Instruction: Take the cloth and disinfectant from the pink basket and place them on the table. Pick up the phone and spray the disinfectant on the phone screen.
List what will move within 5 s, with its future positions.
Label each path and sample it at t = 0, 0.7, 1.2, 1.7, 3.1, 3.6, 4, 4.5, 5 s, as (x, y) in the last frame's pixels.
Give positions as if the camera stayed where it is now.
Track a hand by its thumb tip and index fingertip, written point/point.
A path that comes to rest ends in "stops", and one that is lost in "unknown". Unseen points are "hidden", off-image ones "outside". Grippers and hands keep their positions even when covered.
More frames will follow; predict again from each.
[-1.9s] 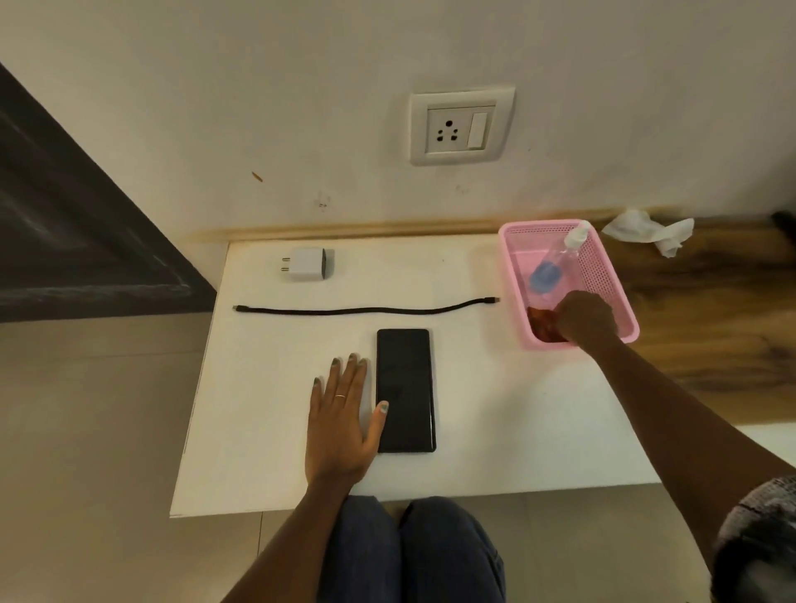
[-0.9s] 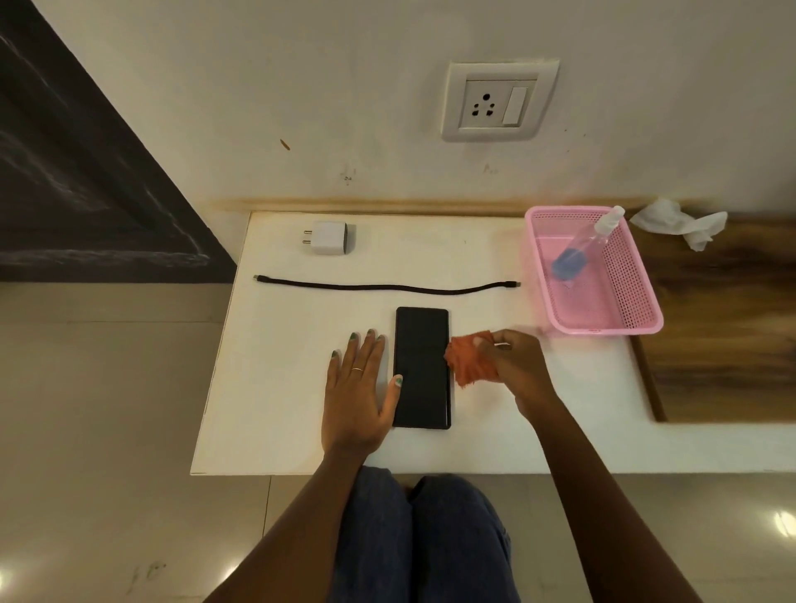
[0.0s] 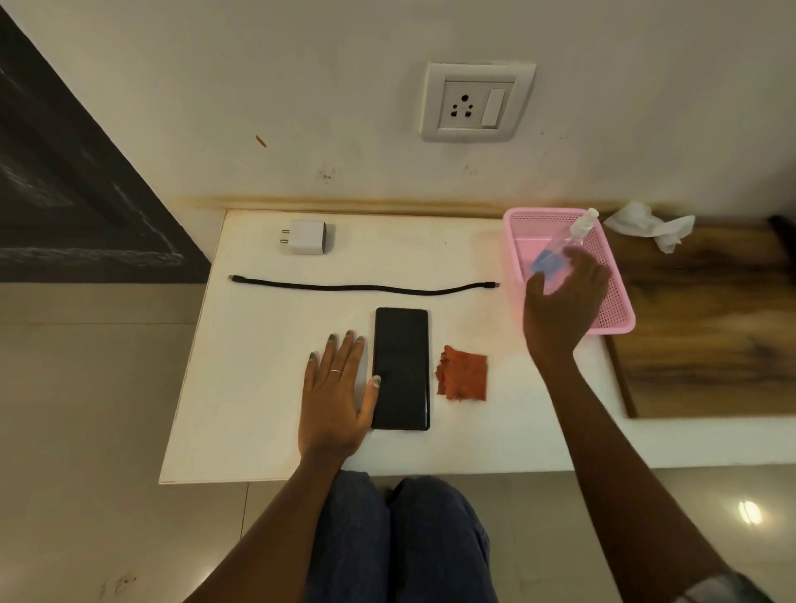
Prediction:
clear spray bottle of blue disinfectant: (562, 246) (553, 255) (509, 271) (462, 307) stops
black smartphone: (402, 369) (402, 369) (402, 369) (402, 369) (402, 369) (402, 370) (406, 391) (374, 395) (366, 380)
pink plastic basket: (568, 270) (568, 270) (534, 272) (561, 272) stops
left hand: (374, 378)/(359, 336) (372, 378)/(358, 337) (372, 378)/(360, 337) (372, 377)/(360, 336) (371, 372)/(358, 334) (379, 387)/(374, 379) (365, 401)/(381, 407) (319, 362)/(409, 380) (316, 345)/(388, 351)
right hand: (541, 268)/(570, 251) (557, 245)/(592, 207) (503, 275)/(533, 237) (462, 300)/(482, 258) (513, 331)/(538, 310) (425, 401)/(427, 395) (430, 416)/(428, 406) (413, 438)/(399, 425) (448, 329)/(495, 294)

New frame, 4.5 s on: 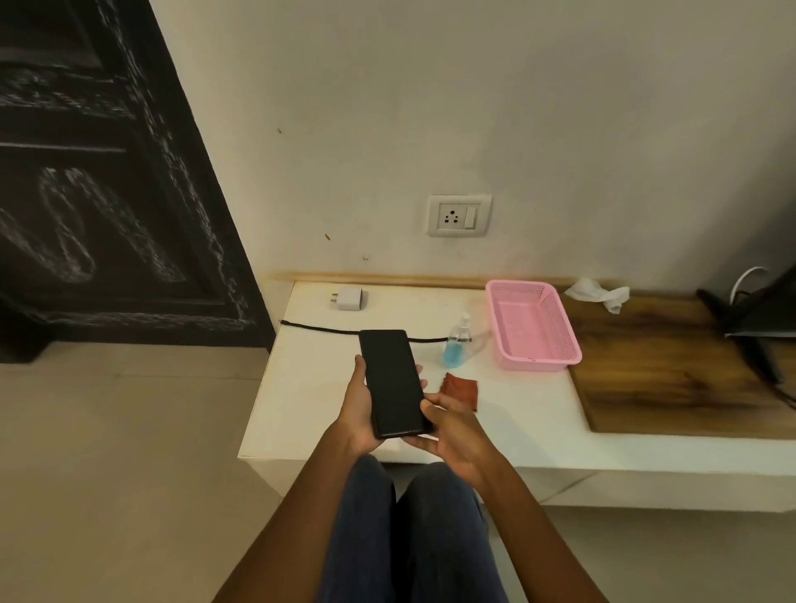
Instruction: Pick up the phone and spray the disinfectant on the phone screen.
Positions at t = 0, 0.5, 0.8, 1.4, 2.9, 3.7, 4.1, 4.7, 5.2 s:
clear spray bottle of blue disinfectant: (458, 342) (458, 342) (459, 340) (464, 329) (451, 432) (466, 373) (424, 367) (408, 363) (408, 365)
black smartphone: (394, 383) (389, 376) (387, 368) (370, 355) (370, 357) (361, 360) (363, 357) (362, 361) (363, 368)
left hand: (362, 354)/(417, 368) (360, 346)/(404, 354) (358, 338)/(402, 347) (340, 323)/(390, 332) (325, 322)/(398, 334) (326, 326)/(391, 338) (331, 327)/(387, 338) (331, 333)/(380, 341) (334, 340)/(381, 346)
right hand: (419, 402)/(411, 399) (445, 349)/(476, 328) (447, 340)/(467, 322) (441, 324)/(493, 284) (421, 403)/(449, 341) (458, 333)/(491, 288) (411, 359)/(433, 334) (396, 361)/(416, 348) (461, 387)/(470, 372)

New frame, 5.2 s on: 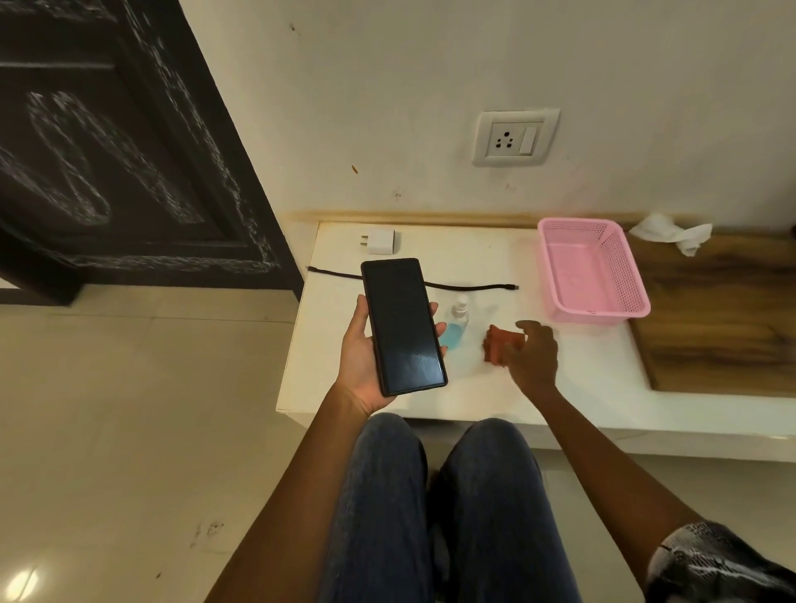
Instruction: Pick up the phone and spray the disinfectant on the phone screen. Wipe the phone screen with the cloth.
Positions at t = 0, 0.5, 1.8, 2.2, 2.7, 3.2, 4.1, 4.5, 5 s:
small orange cloth: (500, 346) (497, 348) (502, 410) (445, 426) (423, 427) (445, 436) (416, 430) (395, 430) (551, 433)
black smartphone: (404, 326) (405, 330) (434, 417) (435, 418) (437, 419) (443, 424) (445, 428) (444, 435) (427, 410)
left hand: (373, 296)/(424, 301) (377, 301)/(427, 309) (385, 372)/(466, 385) (387, 371)/(463, 382) (402, 367)/(474, 384) (400, 371)/(476, 386) (411, 370)/(477, 386) (416, 379)/(479, 385) (381, 367)/(463, 379)
right hand: (508, 342)/(519, 325) (498, 342)/(510, 341) (482, 346)/(503, 340) (475, 376)/(462, 333) (468, 405)/(444, 358) (476, 395)/(459, 356) (457, 392)/(430, 349) (453, 400)/(414, 354) (535, 335)/(562, 287)

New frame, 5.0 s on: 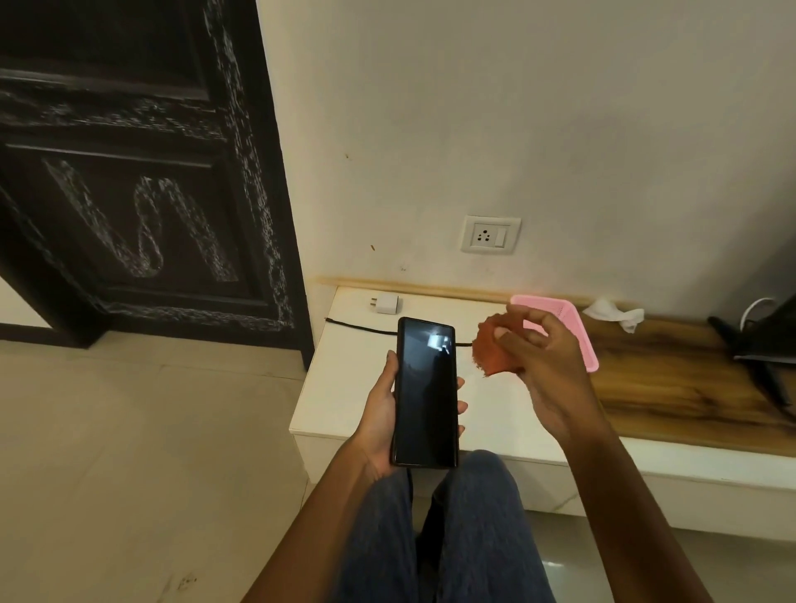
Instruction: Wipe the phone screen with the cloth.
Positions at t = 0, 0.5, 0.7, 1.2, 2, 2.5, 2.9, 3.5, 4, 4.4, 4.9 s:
small orange cloth: (495, 346) (499, 359) (505, 361) (462, 356) (480, 335) (454, 368) (455, 369) (435, 376) (437, 369) (422, 375) (414, 383)
black smartphone: (425, 392) (425, 396) (422, 395) (423, 394) (425, 395) (421, 394) (419, 394) (411, 387) (414, 389) (406, 385) (393, 380)
left hand: (397, 354)/(451, 375) (396, 358)/(452, 379) (393, 358)/(450, 378) (392, 357)/(446, 379) (394, 356)/(452, 374) (393, 355)/(447, 374) (392, 357)/(447, 376) (382, 349)/(431, 363) (386, 354)/(437, 370) (378, 349)/(428, 365) (364, 346)/(415, 362)
right hand: (495, 327)/(511, 303) (493, 373)/(478, 311) (493, 343)/(490, 312) (471, 347)/(462, 335) (470, 332)/(482, 327) (468, 379)/(450, 351) (473, 384)/(456, 353) (449, 398)/(437, 360) (459, 396)/(436, 356) (442, 410)/(427, 363) (441, 410)/(421, 374)

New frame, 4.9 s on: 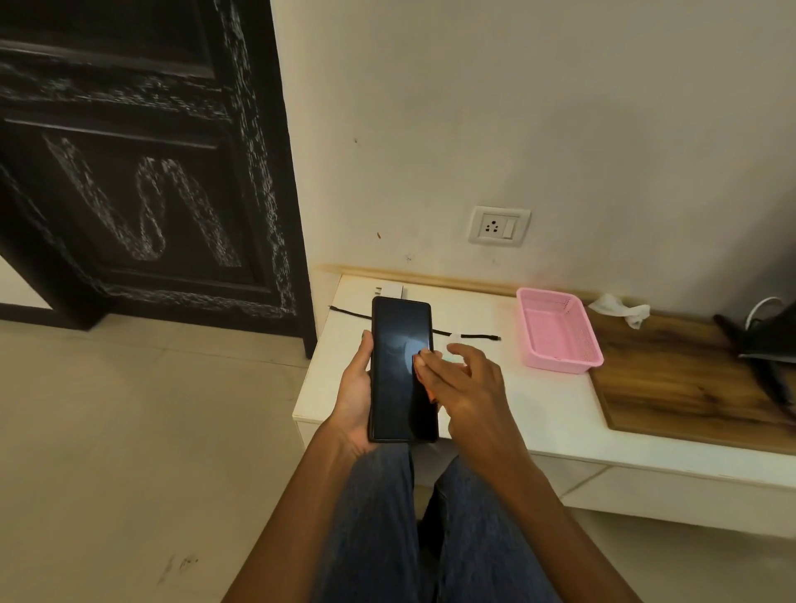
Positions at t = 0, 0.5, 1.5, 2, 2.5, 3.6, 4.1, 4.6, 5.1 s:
small orange cloth: (423, 373) (428, 370) (413, 382) (425, 367) (412, 364) (405, 360) (392, 383) (401, 391) (400, 392)
black smartphone: (402, 369) (404, 374) (404, 375) (410, 370) (410, 379) (412, 383) (406, 374) (407, 384) (406, 381)
left hand: (373, 335)/(423, 352) (376, 341)/(425, 357) (378, 337)/(429, 358) (383, 334)/(433, 353) (387, 340)/(439, 359) (397, 343)/(437, 362) (386, 345)/(431, 367) stops
right hand: (450, 401)/(430, 364) (450, 387)/(432, 350) (426, 403)/(415, 367) (444, 402)/(430, 357) (433, 403)/(414, 361) (420, 380)/(403, 347) (411, 418)/(396, 378) (422, 422)/(400, 383) (415, 432)/(398, 388)

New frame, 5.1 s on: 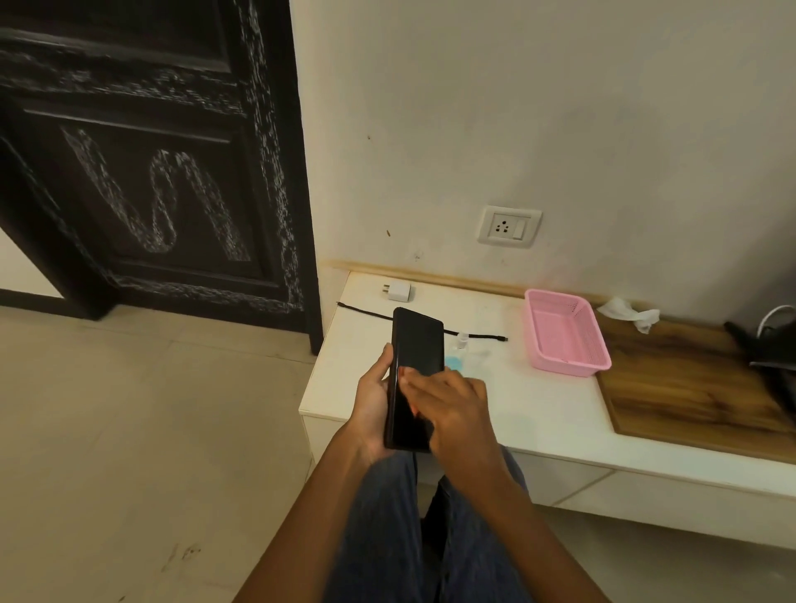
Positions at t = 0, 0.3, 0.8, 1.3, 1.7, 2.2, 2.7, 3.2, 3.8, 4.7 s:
small orange cloth: (408, 388) (420, 387) (412, 400) (422, 389) (416, 408) (437, 387) (427, 380) (418, 434) (423, 433) (389, 414)
black smartphone: (414, 378) (415, 379) (414, 378) (414, 377) (402, 376) (409, 376) (402, 372) (389, 371) (396, 376) (397, 366)
left hand: (396, 345)/(442, 370) (397, 347)/(442, 371) (391, 345)/(440, 371) (390, 344)/(438, 367) (376, 344)/(428, 364) (380, 343)/(431, 362) (372, 340)/(424, 361) (358, 341)/(416, 358) (367, 346)/(419, 361) (367, 339)/(419, 354)
right hand: (422, 429)/(406, 384) (432, 422)/(419, 379) (429, 430)/(410, 391) (437, 424)/(422, 384) (433, 428)/(412, 397) (455, 401)/(439, 372) (450, 403)/(430, 368) (436, 439)/(421, 423) (440, 444)/(424, 420) (397, 439)/(388, 404)

